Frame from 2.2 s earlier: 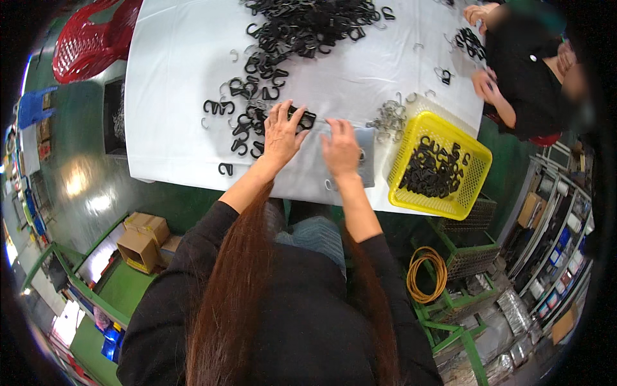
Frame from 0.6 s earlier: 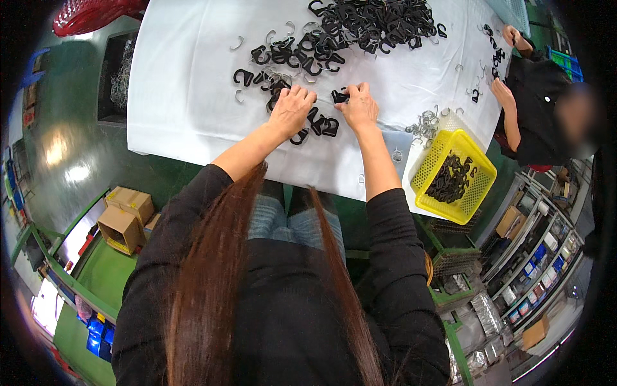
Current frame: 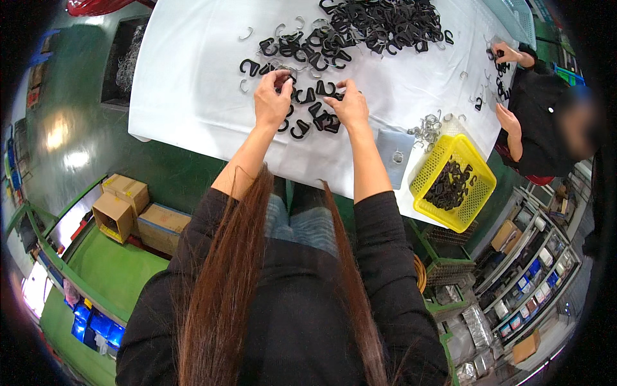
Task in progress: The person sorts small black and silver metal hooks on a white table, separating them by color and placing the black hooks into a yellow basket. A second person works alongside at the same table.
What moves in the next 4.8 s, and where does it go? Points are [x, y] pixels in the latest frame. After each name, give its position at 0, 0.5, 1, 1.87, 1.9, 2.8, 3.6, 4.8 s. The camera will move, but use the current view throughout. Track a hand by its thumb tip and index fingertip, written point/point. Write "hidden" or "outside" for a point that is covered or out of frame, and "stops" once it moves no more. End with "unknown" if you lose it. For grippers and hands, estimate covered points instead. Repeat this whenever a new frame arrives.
cluster of black and silver hooks: [297, 50] [297, 50] [297, 50] [297, 50] [297, 50] [297, 50] [297, 50] [261, 50]
handful of black hooks: [340, 96] [340, 92] [318, 97] [320, 139] [322, 134] [362, 113] [368, 144] hidden
handful of black hooks: [284, 84] [267, 91] [249, 99] [247, 134] [246, 136] [308, 125] [345, 124] hidden
left hand: [292, 82]/[288, 75] [302, 92]/[307, 81] [260, 77]/[260, 90] [251, 123]/[255, 113] [246, 126]/[250, 116] [318, 132]/[314, 115] [345, 132]/[342, 122] [251, 50]/[248, 41]
right hand: [325, 100]/[338, 89] [323, 101]/[339, 90] [310, 104]/[321, 92] [313, 139]/[322, 136] [313, 138]/[321, 135] [349, 117]/[364, 109] [361, 140]/[369, 137] [271, 56]/[279, 43]

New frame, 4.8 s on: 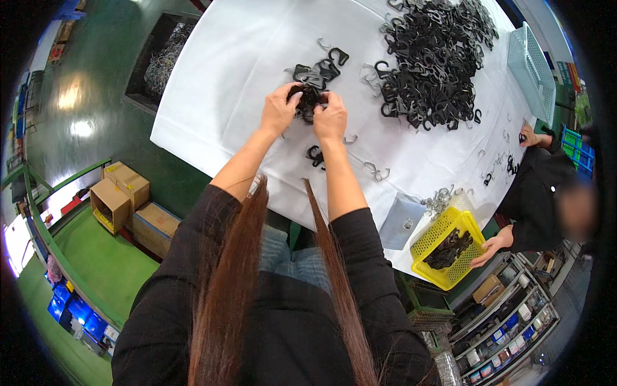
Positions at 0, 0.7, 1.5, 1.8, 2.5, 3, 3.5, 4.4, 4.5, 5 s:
handful of black hooks: hidden [340, 53] [357, 95] [322, 94] [354, 118] [362, 114] [372, 146] [466, 252] hidden hidden
handful of black hooks: hidden [270, 86] [278, 51] [273, 69] [261, 78] [326, 100] [316, 109] hidden hidden hidden
left hand: [298, 94]/[296, 84] [274, 77]/[278, 81] [289, 52]/[286, 51] [289, 65]/[276, 65] [263, 61]/[273, 64] [334, 109]/[325, 94] [328, 118]/[328, 114] [459, 234]/[466, 211] [415, 187]/[417, 168] [317, 162]/[315, 146]
right hand: [315, 105]/[325, 93] [328, 59]/[345, 55] [353, 92]/[355, 89] [313, 89]/[334, 93] [354, 108]/[358, 114] [357, 120]/[375, 115] [372, 143]/[376, 149] [465, 247]/[477, 254] [454, 227]/[466, 227] [313, 131]/[321, 122]

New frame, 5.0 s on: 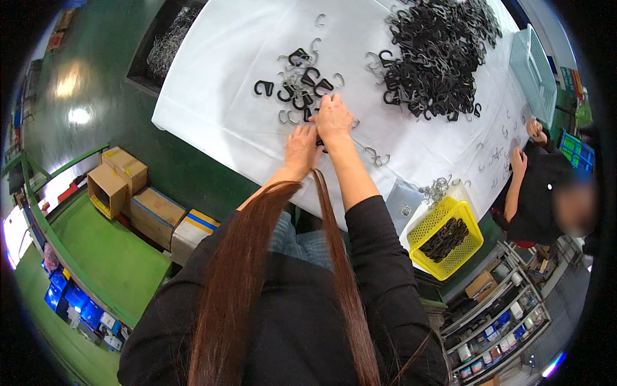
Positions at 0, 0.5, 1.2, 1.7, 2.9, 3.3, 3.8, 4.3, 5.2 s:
handful of black hooks: hidden [325, 89] [314, 81] [337, 94] [340, 105] [305, 106] [346, 126] [334, 129] [442, 256]
handful of black hooks: hidden [275, 68] [280, 71] [264, 69] [242, 99] [253, 87] [263, 91] [292, 127] [449, 248]
left hand: [319, 145]/[317, 130] [290, 66]/[287, 72] [288, 60]/[271, 52] [276, 69]/[276, 70] [243, 93]/[260, 90] [255, 87]/[251, 82] [274, 94]/[266, 89] [304, 121]/[307, 116] [442, 254]/[457, 236]
right hand: [315, 115]/[324, 107] [319, 92]/[334, 85] [308, 87]/[328, 77] [334, 88]/[334, 87] [322, 102]/[326, 97] [300, 107]/[314, 103] [331, 114]/[339, 116] [332, 124]/[340, 125] [441, 249]/[444, 255]

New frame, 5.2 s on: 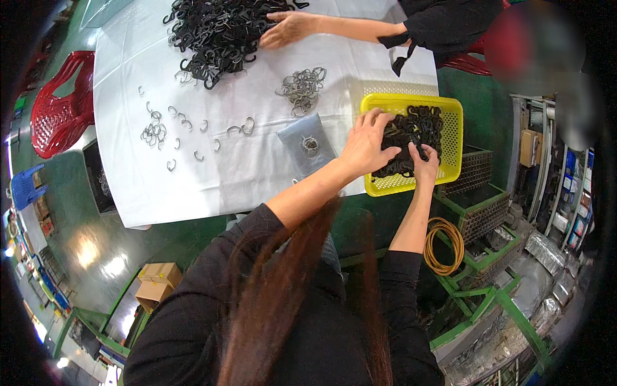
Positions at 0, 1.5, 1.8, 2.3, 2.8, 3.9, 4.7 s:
pile of silver hooks: [155, 131] [137, 127] [127, 166] [121, 171] hidden hidden hidden
left hand: [393, 151]/[389, 117] [197, 213]/[193, 197] [232, 165]/[232, 150] [142, 144]/[133, 131] [107, 161]/[99, 156] [140, 115]/[139, 108] [207, 78]/[213, 80]
right hand: [410, 145]/[424, 148] [135, 127]/[131, 116] [132, 155]/[126, 139] [206, 130]/[206, 117] [197, 147]/[199, 137] [249, 112]/[261, 96] [219, 82]/[227, 73]

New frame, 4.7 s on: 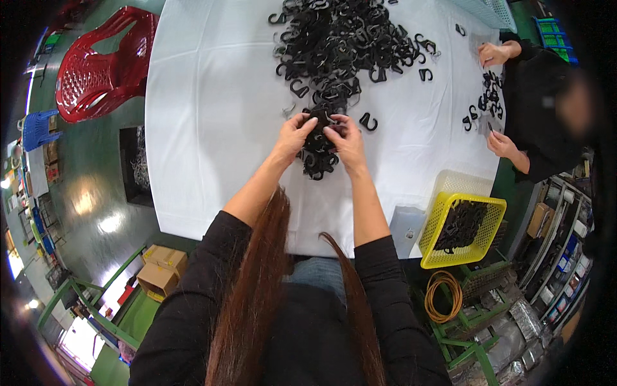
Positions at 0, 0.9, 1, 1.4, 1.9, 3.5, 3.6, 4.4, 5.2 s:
heap of black and silver hooks: [319, 138] [303, 163] stops
handful of black hooks: hidden [352, 123] [367, 137] [374, 158] [347, 142] [340, 163] [340, 160] [355, 156] [386, 178]
handful of black hooks: hidden [260, 154] [263, 152] [284, 150] [259, 133] [286, 126] [287, 123] [299, 131] [363, 118]
left hand: [314, 117]/[316, 119] [267, 156]/[262, 149] [271, 155]/[265, 143] [291, 159]/[287, 147] [259, 131]/[264, 125] [294, 116]/[301, 115] [296, 114]/[304, 112] [312, 114]/[320, 114] [369, 125]/[360, 114]
right hand: [327, 128]/[335, 118] [343, 128]/[355, 119] [356, 137]/[361, 130] [367, 155]/[376, 148] [339, 141]/[342, 138] [333, 165]/[345, 155] [331, 165]/[343, 154] [351, 164]/[355, 161] [385, 165]/[383, 167]

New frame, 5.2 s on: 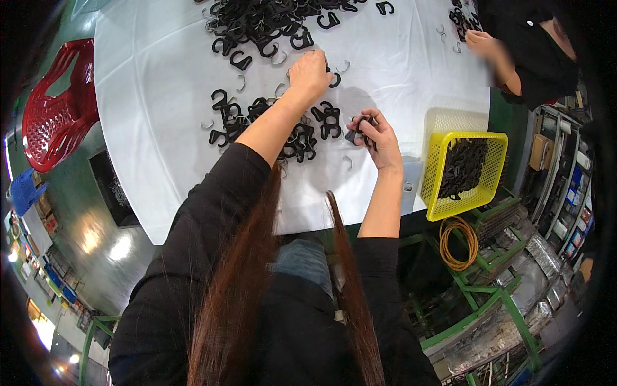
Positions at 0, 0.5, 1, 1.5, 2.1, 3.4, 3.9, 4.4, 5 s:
translucent gray hook: [286, 120] [286, 120] [286, 120] [286, 120] [286, 120] [167, 163] [157, 166] stops
handful of black hooks: [364, 129] [325, 113] [358, 129] [352, 148] [479, 160] hidden hidden hidden hidden
handful of black hooks: [325, 69] [269, 108] [326, 135] [328, 145] hidden hidden hidden hidden hidden
handful of black hooks: hidden hidden hidden hidden hidden [269, 106] [295, 104] [270, 114] [277, 108]
handful of black hooks: hidden hidden hidden hidden hidden hidden [234, 95] [199, 137] [218, 145]
left hand: [333, 76]/[320, 66] [277, 93]/[284, 87] [324, 139]/[319, 123] [332, 147]/[322, 139] [436, 158]/[436, 124] [164, 161]/[162, 157] [241, 97]/[228, 89] [213, 131]/[204, 133] [224, 148]/[222, 139]
right hand: [359, 114]/[359, 117] [315, 115]/[330, 112] [353, 141]/[370, 128] [348, 150]/[356, 147] [468, 155]/[482, 152] [265, 111]/[279, 98] [281, 108]/[289, 105] [267, 120]/[276, 105] [256, 112]/[265, 102]

